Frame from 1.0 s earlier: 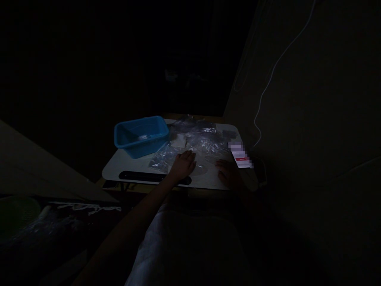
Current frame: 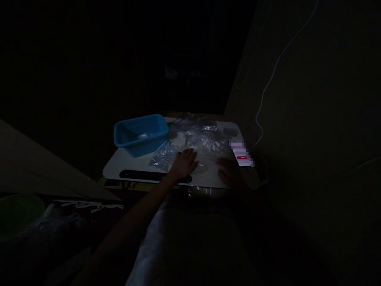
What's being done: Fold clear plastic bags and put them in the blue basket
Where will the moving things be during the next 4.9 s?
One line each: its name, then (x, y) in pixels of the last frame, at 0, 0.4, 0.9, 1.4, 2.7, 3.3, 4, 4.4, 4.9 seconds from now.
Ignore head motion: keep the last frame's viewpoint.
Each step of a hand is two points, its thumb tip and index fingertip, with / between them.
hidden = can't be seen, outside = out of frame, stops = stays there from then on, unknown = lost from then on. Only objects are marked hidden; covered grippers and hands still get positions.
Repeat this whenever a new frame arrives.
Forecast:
left hand: (197, 162)/(197, 153) (198, 164)/(197, 154) (199, 165)/(197, 154) (200, 167)/(202, 158) (195, 184)/(203, 176) (198, 175)/(198, 181) (200, 186)/(204, 166) (203, 183)/(205, 160) (202, 183)/(209, 163)
right hand: (219, 170)/(214, 164) (219, 171)/(213, 166) (219, 170)/(213, 165) (221, 171)/(214, 167) (231, 174)/(224, 164) (224, 178)/(218, 172) stops

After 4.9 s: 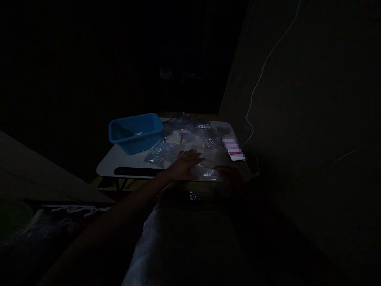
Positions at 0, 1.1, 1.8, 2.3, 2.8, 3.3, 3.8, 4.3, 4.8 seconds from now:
clear plastic bag: (205, 167) (204, 166) (203, 156) (203, 157) (203, 157) (203, 157) (203, 158) (202, 159) (206, 162)
left hand: (197, 179)/(203, 159) (198, 175)/(202, 164) (191, 158)/(184, 167) (189, 164)/(187, 167) (187, 163)/(186, 167) (186, 167)/(184, 169) (188, 169)/(186, 170) (182, 161)/(181, 162) (200, 168)/(201, 159)
right hand: (218, 171)/(213, 170) (217, 169)/(213, 170) (216, 163)/(215, 165) (220, 163)/(219, 157) (218, 165)/(218, 156) (219, 165)/(218, 158) (220, 166)/(216, 159) (219, 168)/(215, 160) (218, 170)/(214, 162)

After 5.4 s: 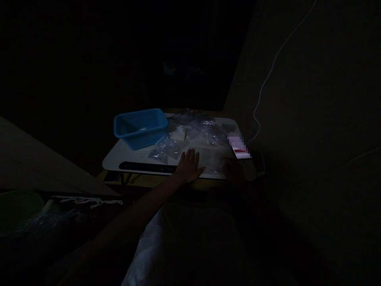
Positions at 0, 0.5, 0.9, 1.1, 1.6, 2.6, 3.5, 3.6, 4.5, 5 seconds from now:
left hand: (204, 167)/(198, 153) (199, 157)/(197, 149) (201, 163)/(196, 151) (201, 162)/(195, 150) (203, 165)/(195, 150) stops
right hand: (225, 166)/(220, 159) (226, 164)/(223, 158) (205, 168)/(205, 156) (199, 174)/(200, 162) (217, 177)/(220, 167) (210, 162)/(214, 153) (209, 157)/(211, 149) stops

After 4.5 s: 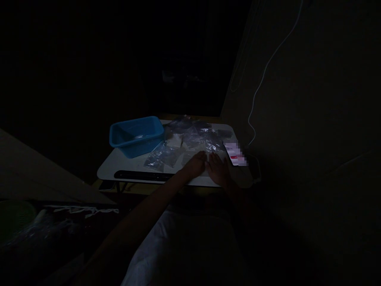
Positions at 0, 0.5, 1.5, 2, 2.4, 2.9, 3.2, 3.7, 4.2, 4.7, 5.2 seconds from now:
left hand: (205, 164)/(207, 157) (203, 164)/(197, 154) (198, 164)/(190, 153) (191, 161)/(192, 151) (195, 184)/(199, 176) (197, 187)/(198, 185) (198, 186)/(199, 184) (191, 174)/(191, 172) (184, 152)/(184, 150) (191, 153)/(189, 155) (188, 150)/(188, 154)
right hand: (206, 163)/(207, 155) (206, 163)/(208, 155) (209, 161)/(213, 155) (211, 175)/(204, 169) (207, 186)/(202, 179) (202, 185)/(200, 181) (204, 181)/(200, 178) (208, 176)/(204, 176) (206, 158)/(207, 165) (207, 160)/(206, 158) (204, 156)/(202, 161)

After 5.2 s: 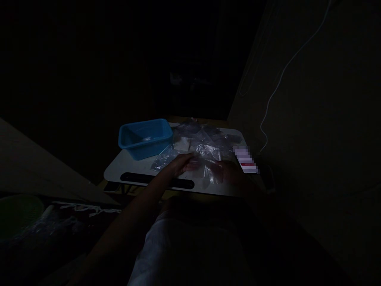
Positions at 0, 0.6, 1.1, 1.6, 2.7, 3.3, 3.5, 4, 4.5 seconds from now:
left hand: (196, 155)/(196, 158) (197, 167)/(198, 164) (195, 165)/(196, 164) (195, 163)/(194, 163) (192, 162)/(194, 163) (200, 167)/(202, 160) (199, 168)/(201, 161) (198, 167)/(199, 160) (195, 166)/(199, 158)
right hand: (213, 161)/(210, 167) (218, 166)/(218, 169) (218, 165)/(221, 170) (219, 165)/(221, 169) (224, 164)/(221, 163) (229, 167)/(224, 164) (228, 168)/(223, 164) (224, 168)/(218, 159) (211, 173)/(211, 162)

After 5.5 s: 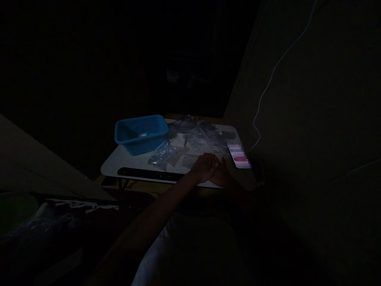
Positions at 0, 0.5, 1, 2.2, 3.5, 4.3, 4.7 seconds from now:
left hand: (217, 165)/(213, 157) (217, 165)/(211, 156) (216, 163)/(210, 156) (215, 164)/(207, 157) (214, 164)/(205, 156) (207, 164)/(199, 156) (189, 161)/(186, 152)

